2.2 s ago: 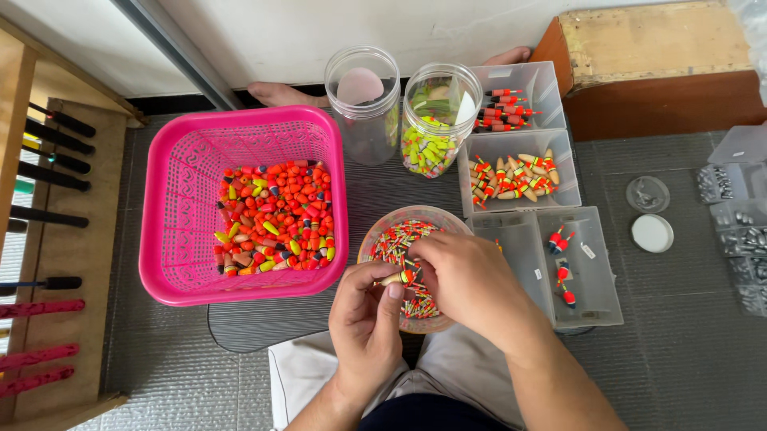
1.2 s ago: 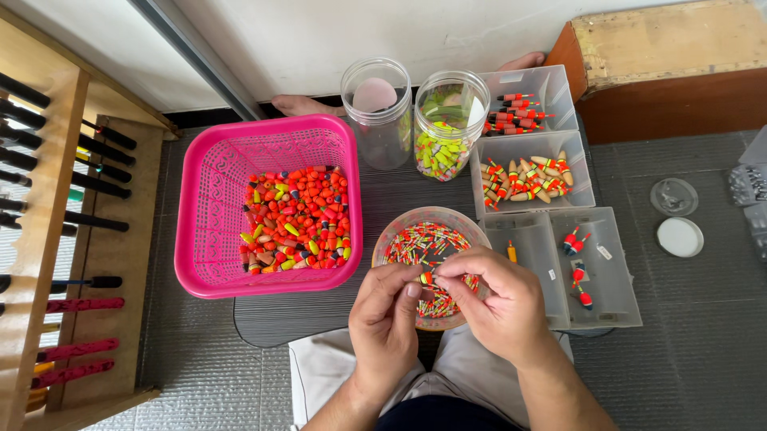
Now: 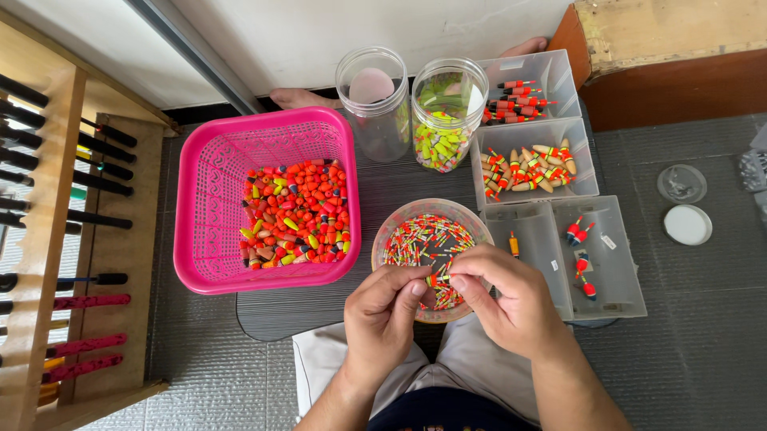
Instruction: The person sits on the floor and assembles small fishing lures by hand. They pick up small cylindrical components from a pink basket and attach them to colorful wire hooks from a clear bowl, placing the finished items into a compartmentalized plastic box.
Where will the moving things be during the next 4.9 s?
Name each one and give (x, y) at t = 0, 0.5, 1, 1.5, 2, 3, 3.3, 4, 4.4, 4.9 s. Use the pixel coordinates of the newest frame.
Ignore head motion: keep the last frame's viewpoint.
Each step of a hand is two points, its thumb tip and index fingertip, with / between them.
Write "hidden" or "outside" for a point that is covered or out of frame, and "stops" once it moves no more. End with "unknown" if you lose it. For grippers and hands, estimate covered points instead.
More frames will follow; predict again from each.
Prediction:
tan wooden float with orange top: (430, 281) (438, 293) (435, 303) (427, 260) (440, 267) (557, 221) (568, 217) hidden hidden hidden
thin striped float stem: (445, 278) (448, 289) (446, 271) (444, 255) (457, 257) (582, 217) (592, 213) hidden hidden hidden
left hand: (422, 281)/(429, 272) (427, 291)/(437, 285) (425, 308)/(433, 298) (412, 270)/(415, 242) (420, 278)/(426, 250) (425, 294)/(426, 273) (427, 295)/(428, 276) (259, 208)/(268, 214) (278, 231)/(293, 223) (247, 242)/(247, 234)
right hand: (458, 278)/(452, 276) (459, 285)/(463, 306) (450, 292)/(449, 313) (466, 259)/(448, 250) (472, 251)/(454, 256) (604, 209)/(581, 221) (613, 203)/(591, 213) (537, 221)/(534, 211) (439, 272)/(434, 256) (439, 297)/(440, 288)

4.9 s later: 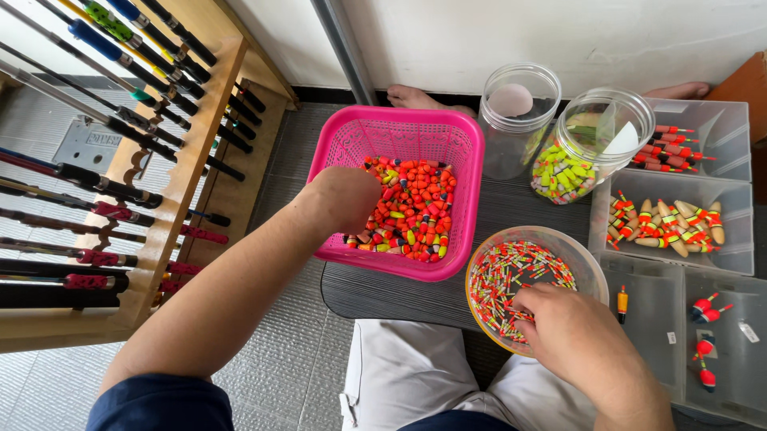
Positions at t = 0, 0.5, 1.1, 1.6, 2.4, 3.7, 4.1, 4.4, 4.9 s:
tan wooden float with orange top: hidden hidden (513, 297) (530, 299) (542, 319) hidden hidden (521, 281) (523, 285)
thin striped float stem: hidden hidden (539, 288) (553, 302) hidden hidden hidden hidden hidden
left hand: (353, 220)/(355, 213) (387, 184)/(367, 197) (525, 308)/(518, 297) (528, 304)/(537, 295) (533, 318)/(546, 309) (527, 322)/(568, 304) (534, 320)/(558, 286) (509, 285)/(535, 260) (503, 274)/(519, 248)
right hand: (523, 326)/(526, 318) (515, 313)/(509, 313) (556, 293)/(548, 292) (573, 310)/(561, 316) (556, 321)/(559, 335) (550, 324)/(545, 343) (568, 315)/(564, 333) (557, 285)/(558, 266) (514, 314)/(531, 320)

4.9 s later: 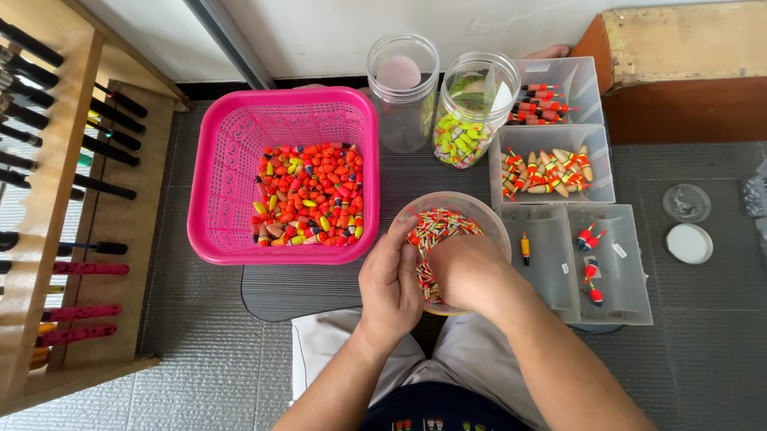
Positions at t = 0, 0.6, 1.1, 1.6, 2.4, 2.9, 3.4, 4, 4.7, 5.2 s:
tan wooden float with orange top: (426, 248) (430, 252) (436, 256) (433, 259) (450, 253) (447, 258) (444, 263) (454, 279) (439, 268) (442, 268)
left hand: (407, 241)/(417, 212) (430, 260)/(434, 236) (436, 264)/(434, 247) (433, 265)/(436, 249) (442, 256)/(454, 244) (419, 262)/(423, 269) (436, 268)/(440, 267) (449, 283)/(451, 273) (442, 274)/(438, 259) (442, 273)/(440, 266)
right hand: (436, 278)/(452, 281) (459, 255)/(448, 245) (474, 244)/(464, 238) (462, 248)/(453, 245) (474, 243)/(465, 242) (484, 236)/(465, 225) (480, 260)/(473, 246) (473, 272)/(474, 289) (464, 266)/(455, 247) (460, 269)/(454, 270)

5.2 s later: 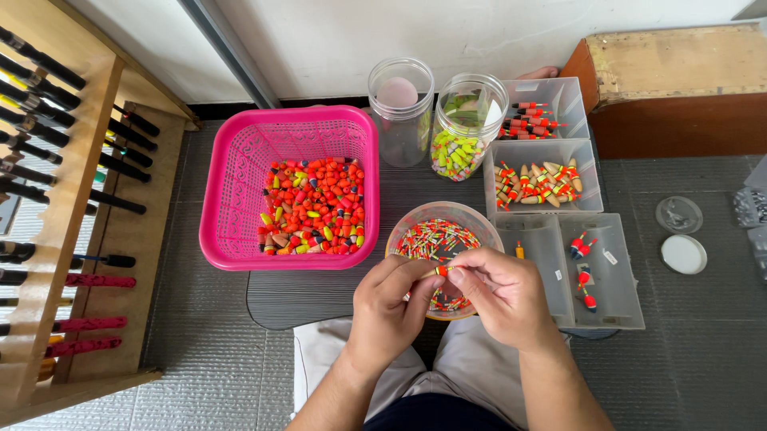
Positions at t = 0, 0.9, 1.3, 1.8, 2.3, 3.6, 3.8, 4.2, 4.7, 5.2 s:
left hand: (437, 276)/(435, 270) (253, 204)/(254, 185) (269, 198)/(282, 205) (276, 184)/(279, 189) (309, 187)/(306, 179) (430, 255)/(427, 246) (425, 253)/(427, 245) (417, 253)/(427, 242) (420, 256)/(431, 245) (424, 255)/(431, 245)
right hand: (454, 273)/(449, 273) (576, 203)/(586, 185) (456, 273)/(451, 257) (434, 294)/(430, 271) (420, 281)/(425, 286) (472, 246)/(466, 238) (474, 252)/(469, 243) (468, 257)/(459, 236) (462, 254)/(454, 253) (476, 251)/(463, 244)

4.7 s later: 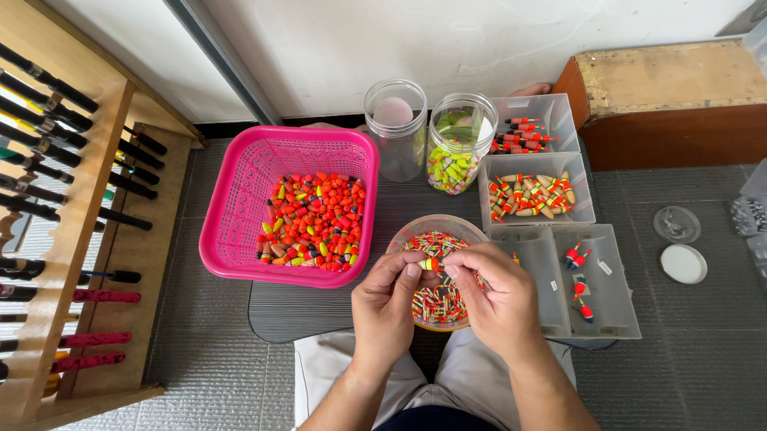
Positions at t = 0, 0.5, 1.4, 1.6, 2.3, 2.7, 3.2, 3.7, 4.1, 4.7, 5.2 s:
tan float with yellow band and orange top: (429, 265) (432, 264) (430, 273) (440, 276) (497, 220) hidden hidden hidden hidden hidden hidden
thin striped float stem: (443, 266) (452, 261) (444, 260) (462, 249) (520, 214) hidden hidden hidden hidden hidden hidden
left hand: (413, 267)/(424, 256) (416, 266)/(423, 257) (430, 282)/(424, 268) (439, 288)/(435, 275) (445, 285)/(432, 258) (336, 256)/(329, 237) (285, 225)/(287, 209) (280, 201)/(282, 208) (294, 193)/(300, 194) (309, 190)/(308, 191) (383, 276)/(388, 254)
right hand: (452, 264)/(445, 263) (466, 261)/(455, 255) (476, 253)/(456, 254) (458, 265)/(453, 286) (509, 224)/(507, 216) (636, 206)/(634, 193) (522, 243)/(517, 235) (438, 290)/(437, 272) (429, 298)/(423, 275) (427, 306)/(422, 269) (432, 273)/(440, 282)

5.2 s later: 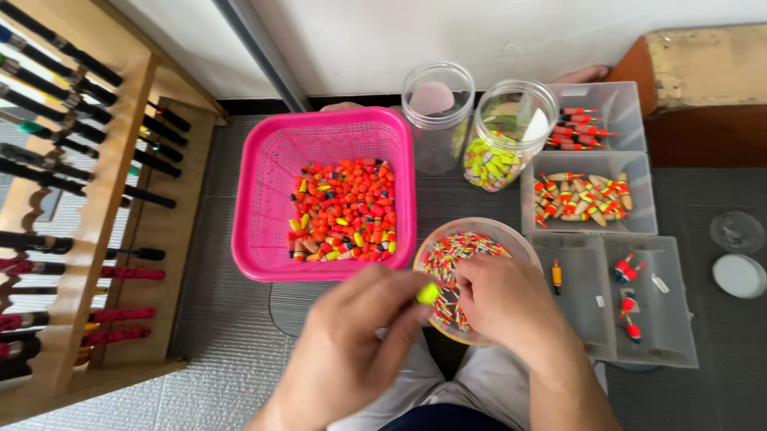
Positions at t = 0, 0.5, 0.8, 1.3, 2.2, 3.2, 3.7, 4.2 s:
neon yellow and white float: (428, 293) (475, 297) (477, 298) (470, 287) (483, 289) (507, 266) (568, 169) hidden
thin striped float stem: hidden hidden (496, 276) (491, 278) (495, 280) (528, 266) (590, 176) hidden
left hand: (426, 311)/(432, 284) (471, 305)/(480, 287) (473, 307)/(479, 287) (464, 295)/(472, 281) (478, 296)/(486, 276) (484, 324)/(461, 274) (405, 381)/(406, 292) (318, 213)/(326, 217)
right hand: (467, 285)/(475, 296) (499, 276)/(487, 252) (502, 281)/(500, 267) (502, 272)/(491, 269) (522, 272)/(495, 264) (546, 260)/(526, 268) (601, 174)/(584, 181) (476, 267)/(471, 256)

